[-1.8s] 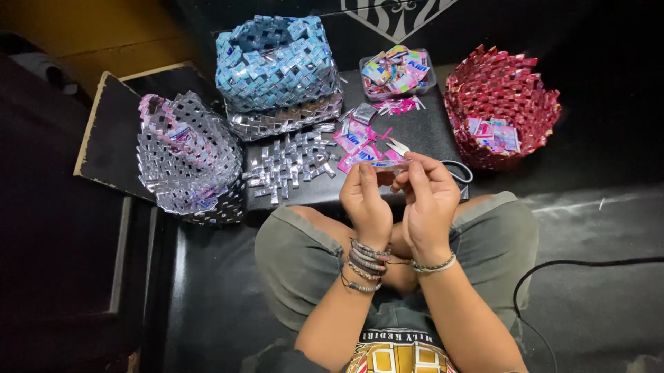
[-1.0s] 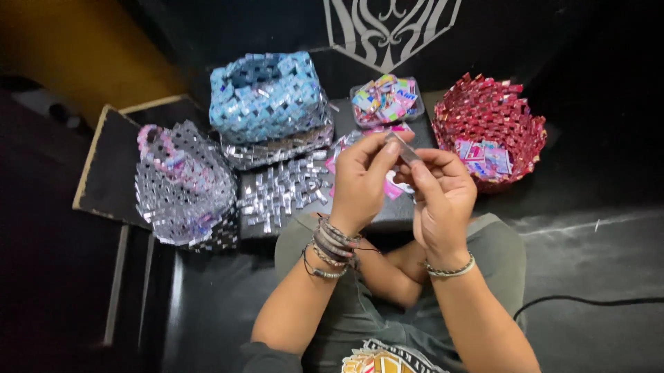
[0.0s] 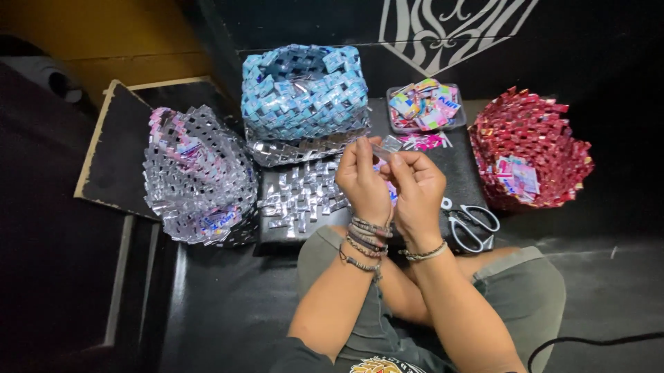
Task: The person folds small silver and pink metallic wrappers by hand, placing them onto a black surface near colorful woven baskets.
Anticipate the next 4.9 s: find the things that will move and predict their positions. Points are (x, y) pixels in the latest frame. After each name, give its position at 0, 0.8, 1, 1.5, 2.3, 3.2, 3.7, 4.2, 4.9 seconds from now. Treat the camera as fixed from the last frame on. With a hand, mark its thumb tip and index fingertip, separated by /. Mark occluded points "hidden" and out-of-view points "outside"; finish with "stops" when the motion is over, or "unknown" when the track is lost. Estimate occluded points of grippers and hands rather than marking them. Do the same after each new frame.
folded silver wrapper strip: (382, 152) (378, 156) (375, 134) hidden hidden hidden hidden hidden hidden
silver foil wrapper piece: (391, 143) (391, 143) (392, 144) (395, 148) (400, 154) (405, 145) (413, 170) (428, 178) (441, 170)
left hand: (363, 140)/(380, 141) (317, 145)/(333, 146) (295, 151)/(307, 146) (290, 151)/(301, 147) (328, 154)/(340, 151) (373, 156)/(384, 156) (418, 170)/(414, 171) (436, 175)/(438, 179) (449, 166)/(448, 161)
right hand: (396, 157)/(392, 158) (392, 158)/(389, 159) (388, 140)/(383, 137) (359, 90)/(360, 77) (408, 171)/(414, 156) (416, 155)/(419, 139) (434, 179)/(437, 144) (449, 187)/(453, 187) (466, 182)/(475, 177)

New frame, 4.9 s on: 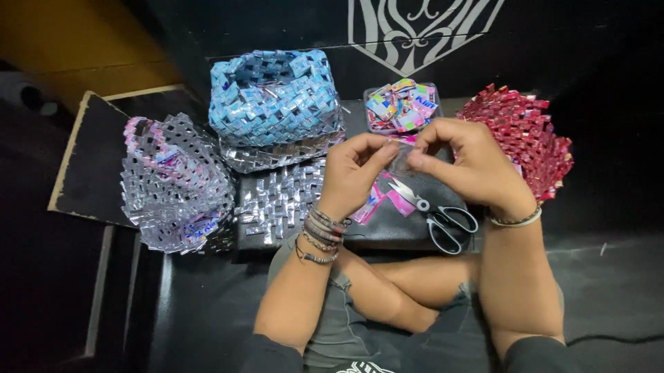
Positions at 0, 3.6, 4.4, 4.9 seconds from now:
silver foil wrapper piece: (402, 157) (402, 150) (382, 136) (403, 145)
left hand: (394, 149)/(394, 145) (383, 143)/(389, 141) (368, 132)/(365, 122) (385, 143)/(384, 134)

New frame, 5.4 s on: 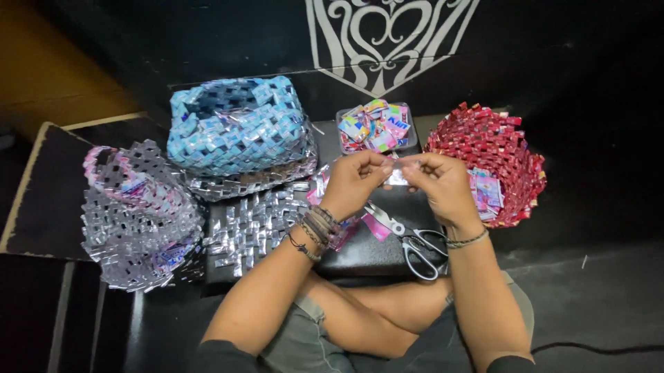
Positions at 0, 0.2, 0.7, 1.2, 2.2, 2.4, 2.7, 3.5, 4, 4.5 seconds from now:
left hand: (389, 170)/(389, 162) (388, 173)/(388, 167) (381, 168)/(385, 157) (378, 169)/(387, 158) (389, 178)/(394, 176) (386, 174)/(392, 178) (394, 180)/(392, 176) (388, 169)/(391, 180) (393, 174)/(393, 170) (386, 170)/(389, 174)
right hand: (403, 169)/(404, 159) (407, 167)/(404, 160) (407, 170)/(400, 157) (409, 173)/(403, 162) (400, 175)/(398, 174) (402, 172)/(401, 176) (401, 170)/(401, 177) (401, 169)/(399, 172) (403, 169)/(402, 181) (417, 161)/(405, 183)

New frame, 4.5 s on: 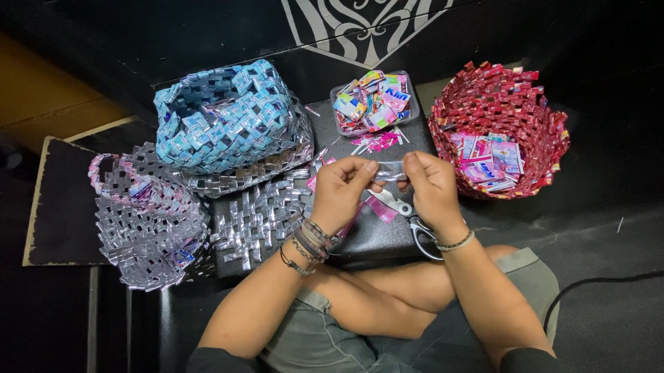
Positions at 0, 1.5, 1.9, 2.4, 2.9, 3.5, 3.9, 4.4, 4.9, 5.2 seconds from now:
silver foil wrapper piece: (390, 171) (391, 167) (393, 163) (385, 160) (385, 167) (393, 171) (384, 164) (397, 167) (381, 162) (374, 167)
left hand: (374, 166)/(379, 169) (377, 164)/(383, 163) (382, 168)/(383, 165) (382, 166)/(382, 163) (385, 169)/(383, 169) (374, 167)/(388, 161) (370, 167)/(377, 157) (395, 189)/(390, 162) (377, 173)/(382, 168) (377, 171)/(382, 171)
right hand: (406, 154)/(397, 177) (408, 154)/(403, 169) (392, 162)/(395, 170) (391, 160)/(391, 173) (398, 163)/(393, 173) (413, 155)/(405, 169) (410, 162)/(400, 142) (418, 154)/(428, 148) (400, 163)/(401, 153) (390, 170)/(392, 167)

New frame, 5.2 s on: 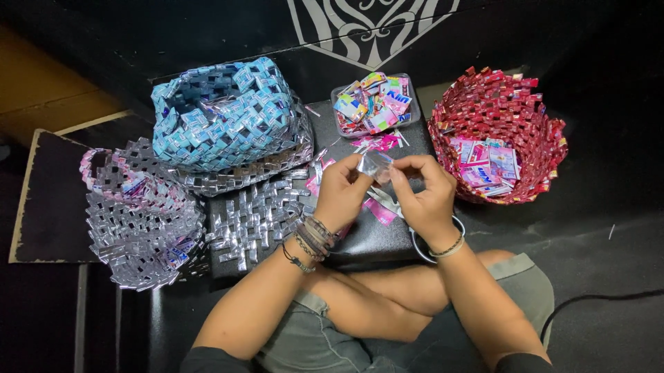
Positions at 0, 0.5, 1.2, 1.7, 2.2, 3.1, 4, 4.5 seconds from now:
silver foil wrapper piece: (376, 165) (383, 171) (379, 196) (389, 201) (337, 191) (359, 226) (360, 208) (348, 197)
left hand: (378, 169)/(383, 169) (382, 173)/(382, 163) (373, 178)/(377, 169) (383, 189)/(378, 183) (321, 181)/(321, 181) (352, 235)/(344, 219) (339, 202)/(341, 207) (349, 199)/(354, 188)
right hand: (391, 168)/(393, 165) (394, 175)/(392, 184) (370, 217)/(390, 201) (397, 187)/(406, 168) (355, 175)/(358, 176) (362, 229)/(378, 222) (372, 207)/(368, 197) (364, 199)/(368, 203)

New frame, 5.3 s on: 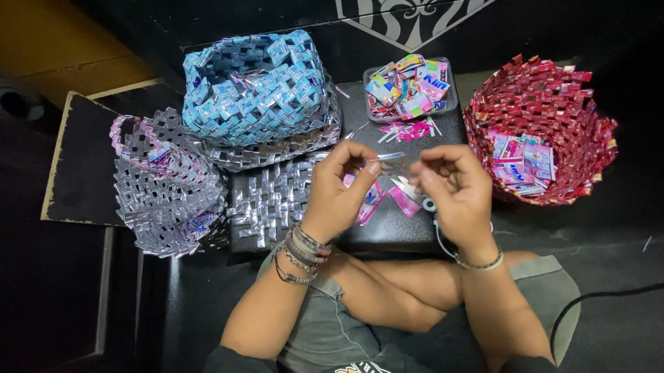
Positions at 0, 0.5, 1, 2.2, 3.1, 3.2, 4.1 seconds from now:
silver foil wrapper piece: (392, 166) (405, 173) (408, 188) (410, 174) stops
left hand: (379, 167)/(376, 163) (409, 183)/(409, 159) (407, 185)/(400, 156) (397, 170)/(400, 165) (394, 169)/(396, 168) (394, 171)/(398, 168) (402, 180)/(400, 171)
right hand: (423, 171)/(424, 157) (401, 187)/(409, 155) (416, 191)/(412, 182) (424, 170)/(421, 169) (416, 172)/(417, 172) (419, 173)/(422, 169) (418, 177)/(428, 150)

